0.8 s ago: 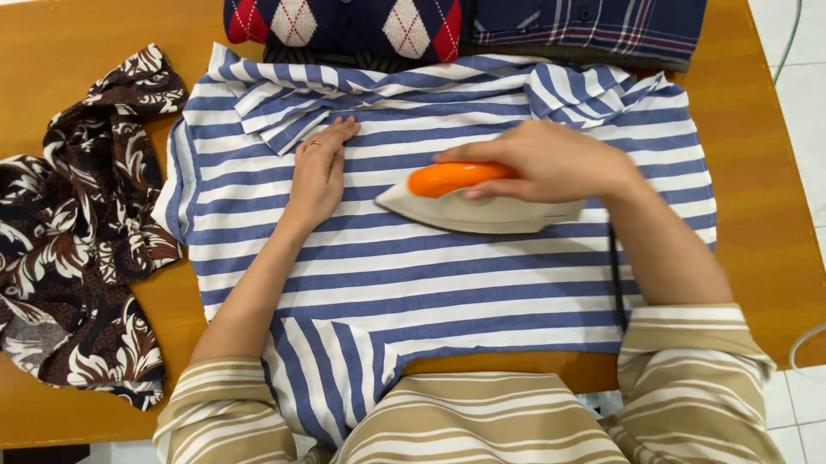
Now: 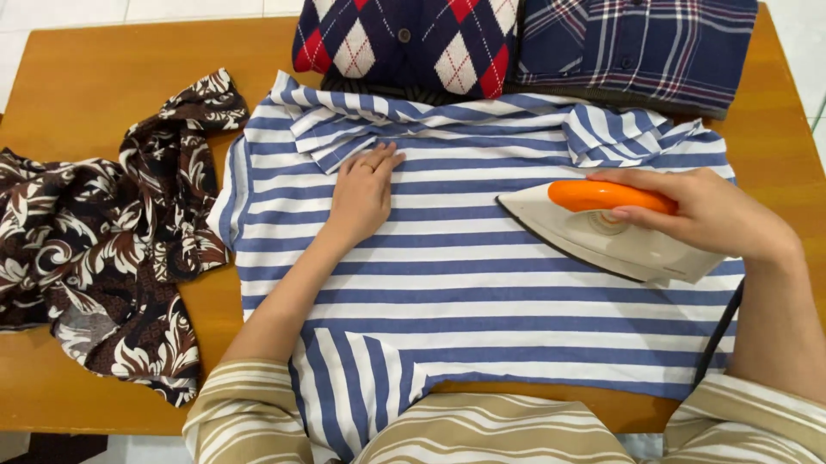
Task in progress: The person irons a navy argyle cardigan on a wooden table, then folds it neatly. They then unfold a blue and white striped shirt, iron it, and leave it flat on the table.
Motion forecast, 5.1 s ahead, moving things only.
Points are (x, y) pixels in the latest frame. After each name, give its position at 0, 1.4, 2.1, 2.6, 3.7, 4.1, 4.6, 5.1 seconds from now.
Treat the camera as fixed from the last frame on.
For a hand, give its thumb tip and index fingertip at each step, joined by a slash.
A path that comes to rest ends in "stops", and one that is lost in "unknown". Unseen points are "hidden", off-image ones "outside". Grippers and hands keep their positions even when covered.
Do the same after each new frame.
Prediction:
white iron with orange handle: (609, 228) (477, 245) (503, 249) (603, 234) (489, 244) (496, 258) (563, 244) (580, 241)
left hand: (388, 176)/(406, 159) (374, 174)/(403, 159) (406, 179)/(407, 154) (405, 179)/(406, 152) (386, 166)/(404, 153) stops
right hand: (613, 221)/(588, 179) (463, 246)/(440, 213) (495, 253)/(470, 218) (610, 227)/(585, 189) (478, 247)/(453, 212) (492, 264)/(463, 234) (567, 245)/(536, 206) (588, 238)/(552, 204)

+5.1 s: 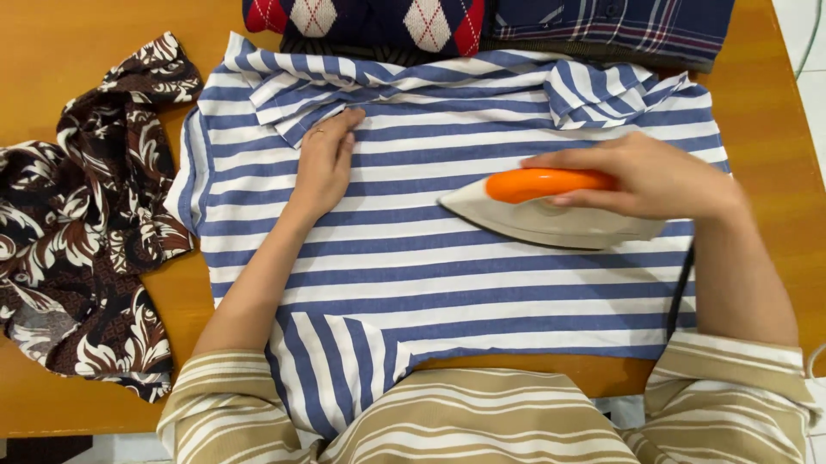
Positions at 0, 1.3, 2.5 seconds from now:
white iron with orange handle: (552, 208) (455, 207) (608, 202)
left hand: (349, 133)/(362, 113) (363, 137)/(366, 104) (373, 151)/(376, 118)
right hand: (560, 204)/(524, 169) (445, 208)/(423, 172) (613, 198)/(608, 166)

